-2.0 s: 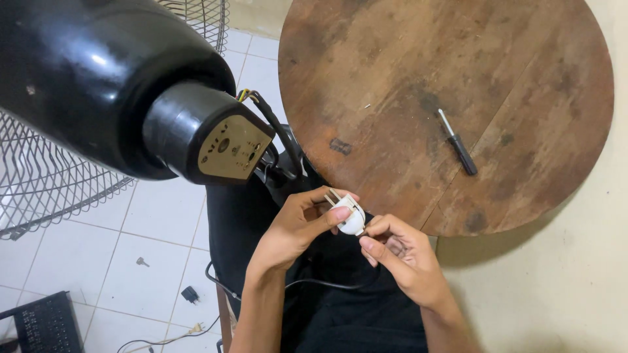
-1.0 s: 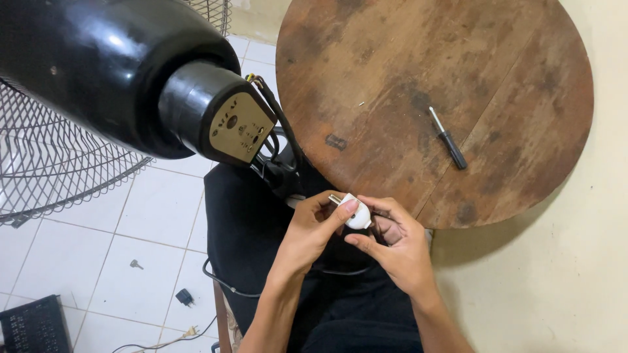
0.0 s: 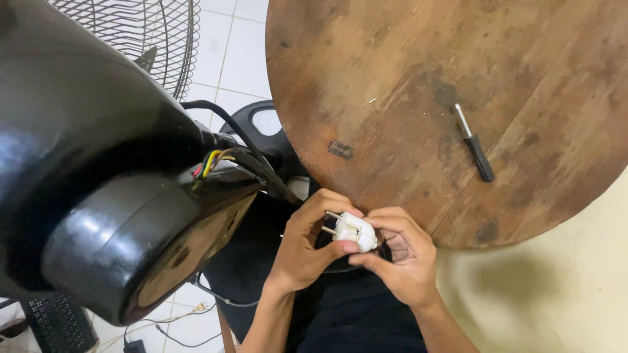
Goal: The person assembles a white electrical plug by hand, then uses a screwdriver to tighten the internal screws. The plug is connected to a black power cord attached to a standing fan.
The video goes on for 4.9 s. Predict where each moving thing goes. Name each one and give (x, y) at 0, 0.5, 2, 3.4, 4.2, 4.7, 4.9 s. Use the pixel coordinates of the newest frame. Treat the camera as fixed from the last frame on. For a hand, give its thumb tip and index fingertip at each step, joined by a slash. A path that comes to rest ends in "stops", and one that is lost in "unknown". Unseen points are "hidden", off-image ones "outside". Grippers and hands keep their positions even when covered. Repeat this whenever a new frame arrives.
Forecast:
white electrical plug: (354, 232) (354, 233) (353, 227) (350, 253) (353, 238) stops
black power cord: (334, 271) (339, 268) (314, 295) (313, 312) (259, 317) (254, 319) (252, 311)
left hand: (359, 247)/(357, 217) (360, 253)/(355, 217) (347, 217)/(352, 219) (351, 277)/(349, 230) (352, 247)/(352, 218) (348, 246)/(351, 220) (350, 242)/(356, 223)
right hand: (355, 257)/(367, 224) (356, 254)/(365, 224) (351, 253)/(357, 208) (354, 276)/(366, 241) (372, 250)/(372, 240) (374, 250)/(374, 247) (369, 248)/(372, 244)

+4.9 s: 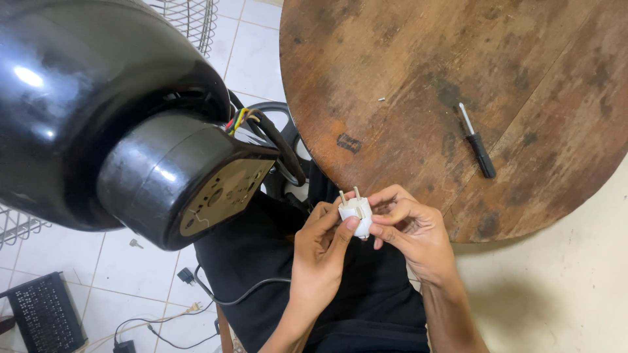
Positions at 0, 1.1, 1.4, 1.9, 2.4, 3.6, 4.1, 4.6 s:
white electrical plug: (357, 216) (343, 209) (348, 211) (343, 214) (357, 200) (387, 186) (390, 192) (385, 176)
black power cord: (263, 282) (252, 269) (252, 268) (252, 271) (254, 276) (285, 291) (287, 288) (275, 272)
left hand: (356, 219)/(362, 204) (347, 217)/(364, 189) (350, 220)/(355, 190) (347, 227)/(347, 204) (346, 212)/(354, 190) (366, 280)/(368, 279) (379, 280)/(371, 280) (368, 202)/(360, 183)
right hand: (374, 227)/(377, 223) (354, 225)/(355, 201) (355, 230)/(358, 205) (346, 240)/(356, 211) (375, 212)/(355, 199) (402, 198)/(378, 190) (408, 201)/(382, 193) (403, 181)/(380, 176)

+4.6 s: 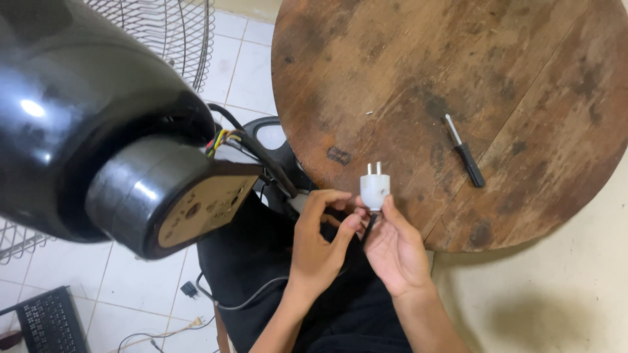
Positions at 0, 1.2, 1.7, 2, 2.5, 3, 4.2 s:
white electrical plug: (375, 190) (351, 157) (354, 158) (354, 154) (354, 153) (353, 153) (352, 160)
black-handled screwdriver: (465, 153) (465, 153) (465, 153) (465, 153) (465, 153) (465, 153) (402, 200)
small silver screw: (369, 113) (368, 106) (360, 163) (359, 157) (356, 156) hidden hidden
black power cord: (267, 284) (269, 234) (268, 237) (266, 239) (266, 240) (264, 239) (265, 247)
left hand: (356, 217)/(349, 198) (351, 163)/(346, 154) (353, 166)/(349, 155) (353, 163)/(348, 153) (354, 163)/(350, 152) (350, 163)/(349, 153) (349, 160)/(346, 157)
right hand: (392, 195)/(371, 190) (373, 115)/(376, 110) (368, 171)/(368, 166) (365, 164)/(367, 159) (362, 163)/(366, 158) (351, 171)/(365, 144) (402, 202)/(400, 187)

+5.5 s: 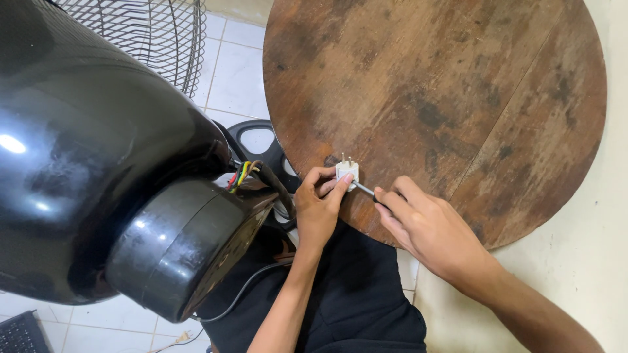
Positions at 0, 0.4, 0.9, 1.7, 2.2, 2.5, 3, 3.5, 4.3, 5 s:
white electrical plug: (347, 174) (349, 174) (353, 179) (355, 181) (354, 182) (356, 182) (354, 186) stops
black-handled screwdriver: (375, 196) (379, 201) (382, 215) (386, 216) (384, 217) (378, 218) (380, 228) (377, 226) (381, 223) (383, 217)
black power cord: (257, 274) (256, 271) (252, 268) (254, 263) stops
left hand: (349, 178)/(340, 173) (353, 180)/(341, 172) (359, 186)/(344, 175) (362, 190)/(347, 177) stops
right hand: (380, 216)/(379, 196) (381, 215)/(394, 206) (376, 225)/(390, 217) (383, 224)/(389, 223) (380, 225)/(387, 223) (377, 225)/(380, 223) (386, 223)/(385, 232) (380, 227)/(380, 231) (375, 233)/(384, 225) (376, 225)/(384, 218)

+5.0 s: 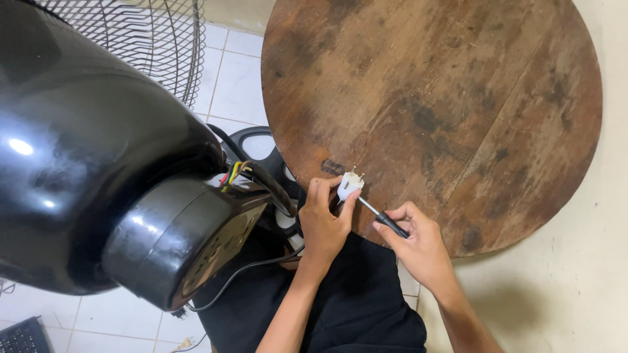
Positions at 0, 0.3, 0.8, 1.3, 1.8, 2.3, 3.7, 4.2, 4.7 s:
white electrical plug: (350, 185) (352, 187) (351, 188) (351, 188) (350, 189) (349, 180) (334, 169) (337, 167) (331, 168)
black-handled screwdriver: (383, 217) (380, 229) (379, 227) (380, 226) (377, 223) (377, 215) (367, 200) (369, 200) (360, 201)
black power cord: (253, 264) (252, 263) (251, 264) (251, 266) (248, 269) (242, 263) (201, 251) (174, 268) (195, 248)
left hand: (358, 192)/(342, 181) (359, 194)/(344, 181) (359, 194)/(344, 182) (358, 195)/(343, 182) (358, 195)/(342, 185) (355, 185)/(342, 179) (341, 173)/(325, 168) (343, 174)/(329, 170) (337, 172)/(322, 166)
right hand: (377, 224)/(385, 218) (383, 219)/(370, 228) (381, 223)/(378, 229) (381, 225)/(380, 229) (379, 228)/(378, 232) (384, 216)/(385, 226) (375, 205)/(376, 218) (368, 204)/(378, 209) (358, 209)/(374, 211)

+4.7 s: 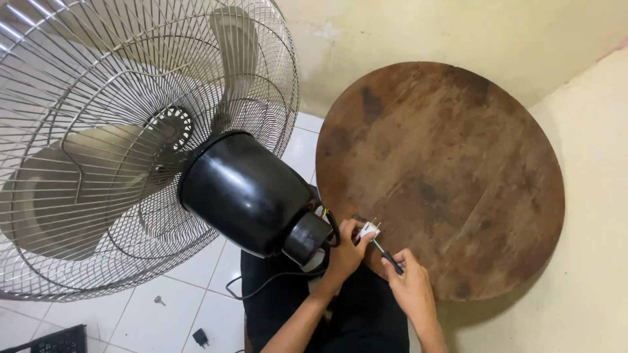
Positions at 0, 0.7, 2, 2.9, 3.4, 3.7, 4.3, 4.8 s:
white electrical plug: (369, 231) (368, 236) (379, 240) stops
black-handled screwdriver: (387, 256) (386, 261) (397, 266) stops
black power cord: (275, 277) (276, 274) (303, 277) (308, 277) stops
left hand: (373, 234)/(362, 229) (373, 239)/(363, 232) (379, 244)/(373, 237) stops
right hand: (386, 262)/(396, 264) (385, 267)/(392, 269) (398, 273)/(406, 279) (399, 277)/(406, 277) (398, 278)/(408, 273) (401, 269)/(406, 275) stops

